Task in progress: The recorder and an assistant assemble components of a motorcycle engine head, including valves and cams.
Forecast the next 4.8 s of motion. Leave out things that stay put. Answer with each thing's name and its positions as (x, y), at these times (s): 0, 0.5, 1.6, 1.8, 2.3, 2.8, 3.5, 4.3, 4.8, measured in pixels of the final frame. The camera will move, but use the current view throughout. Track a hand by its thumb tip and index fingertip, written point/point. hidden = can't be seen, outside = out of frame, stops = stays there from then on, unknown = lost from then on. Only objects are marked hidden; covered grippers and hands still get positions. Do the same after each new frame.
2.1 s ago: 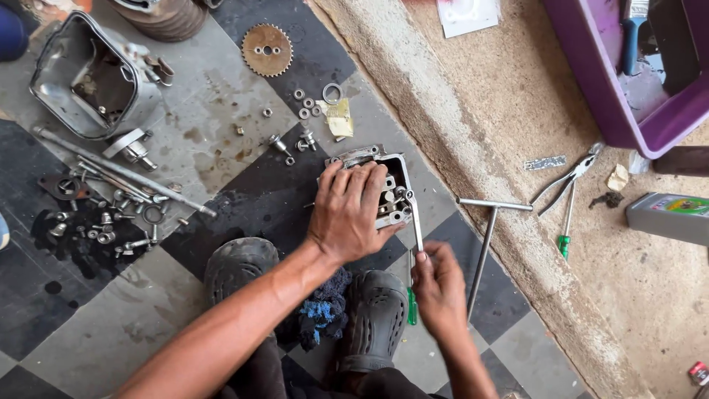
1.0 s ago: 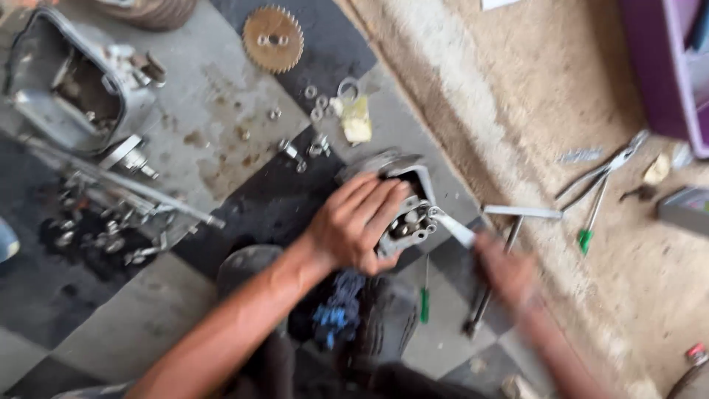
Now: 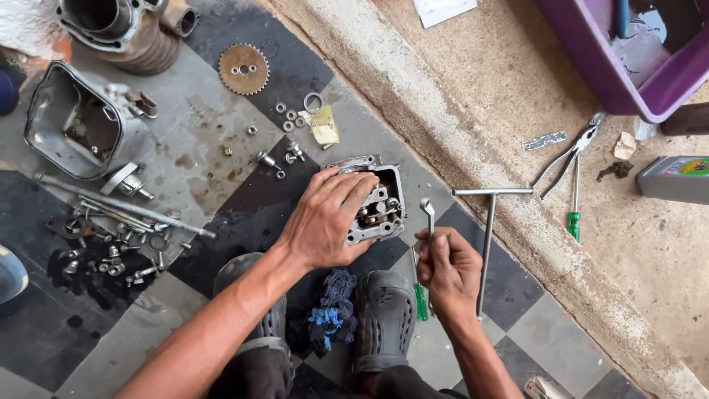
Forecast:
metal engine cylinder head: (368, 201) (366, 200) (362, 202) (362, 203) (358, 202) (357, 199) (357, 197) (377, 201) (354, 196)
silver ring wrench: (431, 237) (410, 245) (419, 260) stops
left hand: (369, 239)/(373, 176) (369, 239)/(371, 174) (369, 243)/(368, 175) (367, 247)/(367, 176) (379, 239)/(365, 177) (375, 237)/(363, 176) (375, 238)/(363, 177) (376, 245)/(386, 179) (403, 222)/(394, 215)
right hand: (432, 239)/(421, 234) (412, 236)/(402, 247) (412, 200)/(427, 181) (408, 199)/(416, 176) (395, 217)/(406, 212) (406, 192)/(407, 187) (406, 204)/(411, 188) (558, 220)/(583, 218) (565, 209)/(588, 204)

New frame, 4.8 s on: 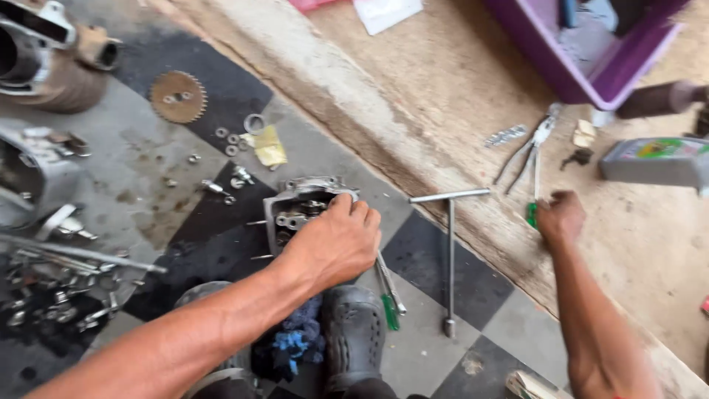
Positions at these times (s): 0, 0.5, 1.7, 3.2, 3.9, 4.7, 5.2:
metal engine cylinder head: (308, 218) (313, 223) (303, 232) (295, 242) stops
steel combination pliers: (531, 145) (531, 145) (394, 307) (351, 292) (351, 295) (356, 301) (351, 279)
left hand: (359, 241)/(350, 235) (360, 238)/(349, 234) (333, 280)/(307, 219) (349, 285)/(363, 298) (350, 316)/(334, 268) (390, 281)/(385, 269) (382, 268)/(374, 252)
right hand: (542, 208)/(564, 201) (529, 184)/(549, 182) (429, 339)/(432, 332) (401, 307)/(411, 307) (424, 290)/(440, 297) (387, 293)/(444, 300) (390, 285)/(403, 271)

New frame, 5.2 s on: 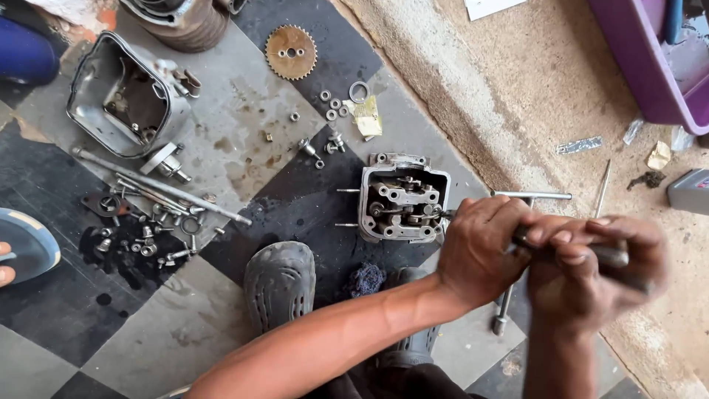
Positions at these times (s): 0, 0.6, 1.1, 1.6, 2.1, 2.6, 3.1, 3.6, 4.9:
steel combination pliers: (532, 241) (555, 232) (530, 281) (520, 279) (510, 275) stops
green-handled screwdriver: (450, 295) (450, 295) (450, 295) (450, 295) (450, 295) (459, 296) (472, 356) (453, 340) (594, 194)
left hand: (537, 240)/(525, 224) (434, 249)/(434, 211) (440, 251)/(441, 170) (425, 240)/(440, 180) (419, 234)/(430, 177) (425, 243)/(424, 161) (408, 251)/(435, 190) (442, 264)/(450, 220) (451, 233)/(454, 220)
right hand: (581, 253)/(591, 242) (632, 248)/outside (545, 220)/(579, 206) (461, 221)/(467, 211) (510, 234)/(514, 226) (448, 307)/(456, 291) (464, 327)/(469, 308) (431, 365)/(435, 348) (577, 193)/(579, 186)

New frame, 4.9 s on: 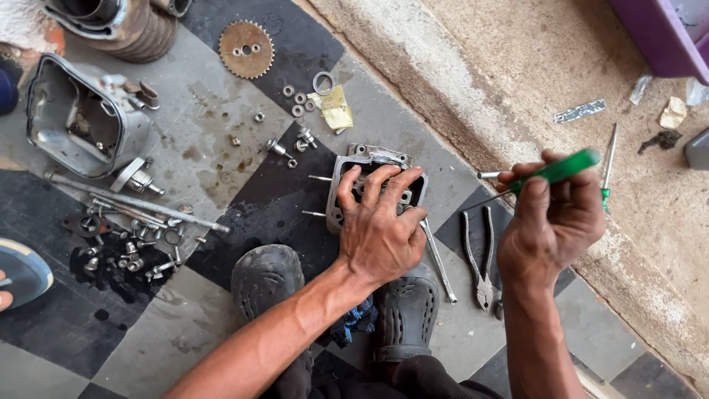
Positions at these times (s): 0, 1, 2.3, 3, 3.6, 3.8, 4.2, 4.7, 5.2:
green-handled screwdriver: (530, 182) (505, 121) (480, 99) (349, 103) (365, 93) (358, 94) (347, 91) (325, 98) (394, 56)
left hand: (417, 226)/(419, 212) (434, 241)/(412, 192) (399, 256)/(342, 159) (372, 234)/(337, 161) (374, 236)/(341, 164) (373, 235)/(340, 164) (369, 233)/(340, 162) (363, 231)/(336, 161) (365, 237)/(336, 172)
right hand: (537, 176)/(540, 168) (510, 121)/(538, 89) (484, 89)/(514, 56) (393, 85)/(415, 43) (384, 100)/(400, 52) (378, 102)/(395, 54) (370, 102)/(384, 54) (371, 100)/(386, 51) (425, 72)/(458, 27)

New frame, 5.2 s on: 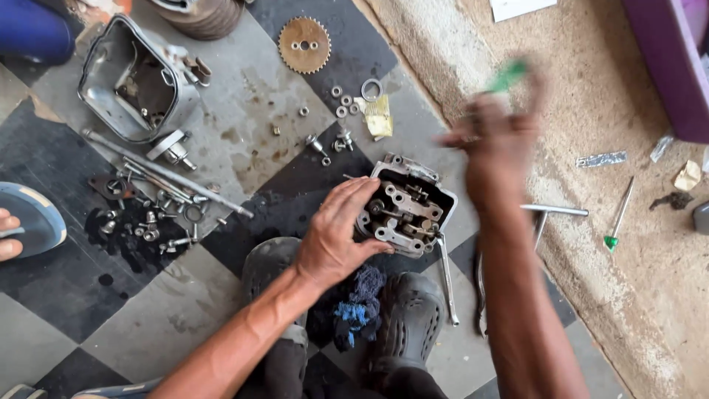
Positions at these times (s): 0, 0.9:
green-handled screwdriver: (496, 91) (430, 243)
left hand: (391, 249)/(376, 183) (369, 208)/(373, 194)
right hand: (475, 104)/(511, 69) (432, 233)/(427, 226)

